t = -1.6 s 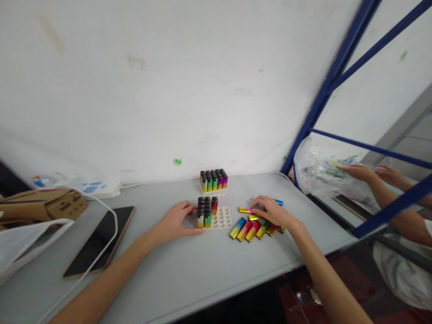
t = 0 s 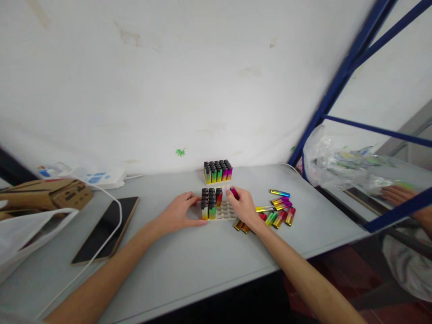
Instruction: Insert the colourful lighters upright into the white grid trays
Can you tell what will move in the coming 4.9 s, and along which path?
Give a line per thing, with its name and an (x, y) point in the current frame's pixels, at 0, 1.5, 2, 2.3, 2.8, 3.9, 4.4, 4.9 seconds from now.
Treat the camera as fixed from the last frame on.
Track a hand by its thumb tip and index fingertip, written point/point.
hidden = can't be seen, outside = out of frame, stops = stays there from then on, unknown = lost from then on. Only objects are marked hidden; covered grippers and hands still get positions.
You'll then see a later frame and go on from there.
purple and gold lighter: (234, 193) (220, 202) (220, 202) (220, 202) (220, 202) hidden hidden hidden
blue and gold lighter: (279, 193) (279, 193) (264, 183) (239, 184) (240, 191) (223, 205) (219, 207) (219, 207)
purple and gold lighter: (280, 201) (280, 201) (280, 201) (280, 201) (280, 201) (280, 201) (280, 201) (267, 188)
right hand: (226, 190)/(233, 201) (271, 187)/(269, 185) (262, 180)/(262, 180) (240, 172)/(238, 184) (232, 187)/(239, 200) (217, 210)/(224, 209) (277, 197)/(273, 196) (267, 190)/(267, 190)

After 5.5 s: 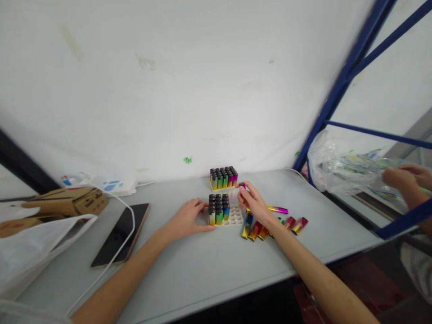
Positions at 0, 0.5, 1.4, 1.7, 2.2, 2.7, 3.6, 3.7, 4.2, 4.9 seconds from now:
purple and gold lighter: (243, 190) (244, 201) (227, 215) (224, 218) stops
purple and gold lighter: (278, 210) (278, 210) (278, 210) (276, 203) (275, 197) (240, 188) (241, 195) (240, 195) (233, 201) (233, 203)
right hand: (239, 188)/(238, 192) (235, 201)/(243, 208) (223, 222)/(233, 222) (249, 204)/(250, 208) (274, 200)/(276, 200) (241, 182)/(238, 189) (235, 193)/(233, 199) (234, 193)/(232, 199) (230, 199)/(236, 206) (230, 204)/(234, 206)

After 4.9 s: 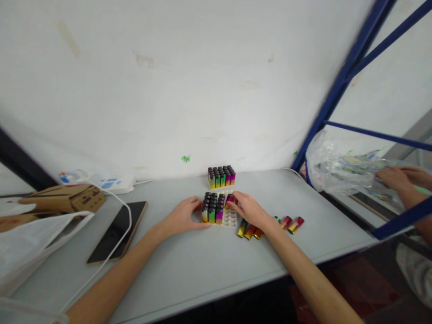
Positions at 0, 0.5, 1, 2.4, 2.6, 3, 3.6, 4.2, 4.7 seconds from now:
silver and gold lighter: (250, 211) (250, 211) (248, 206) (247, 192) (246, 193) (243, 194) (230, 204) stops
right hand: (226, 203)/(230, 205) (259, 207)/(256, 202) (255, 206)/(254, 203) (246, 180)/(245, 197) (245, 184)/(248, 201) (243, 184)/(238, 193) (231, 201)/(233, 204) (227, 205)/(229, 206) (255, 230)/(251, 209)

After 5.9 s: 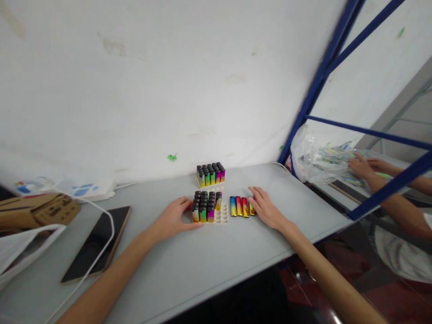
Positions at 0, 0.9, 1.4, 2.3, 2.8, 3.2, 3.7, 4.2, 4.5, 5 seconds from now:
blue and gold lighter: (233, 206) (230, 206) (230, 206) (230, 206) (231, 207) (231, 208) (232, 191) (233, 190) (234, 190) (240, 194)
green and gold lighter: (251, 208) (243, 188) (235, 193) (234, 189) (221, 204) (218, 207) stops
right hand: (249, 200)/(247, 189) (241, 187)/(236, 182) (232, 182)/(229, 184) (229, 188)/(231, 198) (219, 204)/(229, 209) (225, 203)/(230, 203) (230, 203)/(226, 189) (230, 192)/(228, 184) (228, 191)/(229, 196) (232, 193)/(241, 202)

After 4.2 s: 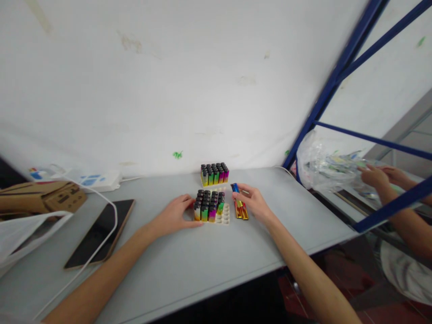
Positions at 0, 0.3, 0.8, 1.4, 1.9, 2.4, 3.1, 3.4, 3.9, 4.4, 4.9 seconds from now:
blue and gold lighter: (236, 192) (237, 192) (243, 196) (230, 209) (220, 209) stops
red and gold lighter: (259, 203) (259, 203) (259, 203) (259, 203) (259, 203) (258, 200) (257, 198) (260, 190) (249, 196) (238, 202) (225, 214)
right hand: (233, 194)/(232, 185) (231, 192)/(232, 197) (234, 195)/(244, 205) (226, 202)/(236, 213) (216, 215)/(228, 217) (239, 196)/(245, 197) (249, 194)/(252, 197) (256, 182)/(254, 188) (241, 194)/(247, 204) (232, 201)/(234, 209) (222, 216)/(227, 218)

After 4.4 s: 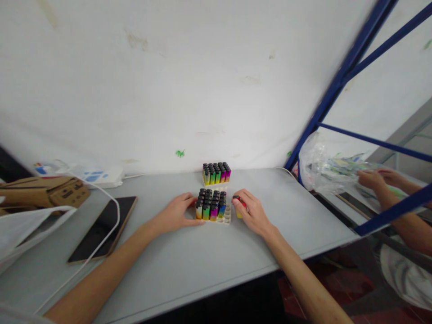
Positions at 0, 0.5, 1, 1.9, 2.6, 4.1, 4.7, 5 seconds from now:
red and gold lighter: (246, 209) (246, 209) (246, 209) (246, 209) (246, 209) (246, 209) (249, 206) (249, 197)
red and gold lighter: (252, 204) (252, 204) (252, 204) (254, 194) (250, 188) (229, 198) stops
red and gold lighter: (240, 202) (227, 213) (221, 212) stops
right hand: (234, 200)/(236, 208) (223, 215)/(229, 218) (219, 218)/(228, 219) (251, 192)/(247, 194) (243, 187)/(246, 195) (226, 201)/(229, 204) (241, 200)/(240, 195) (242, 196)/(241, 195)

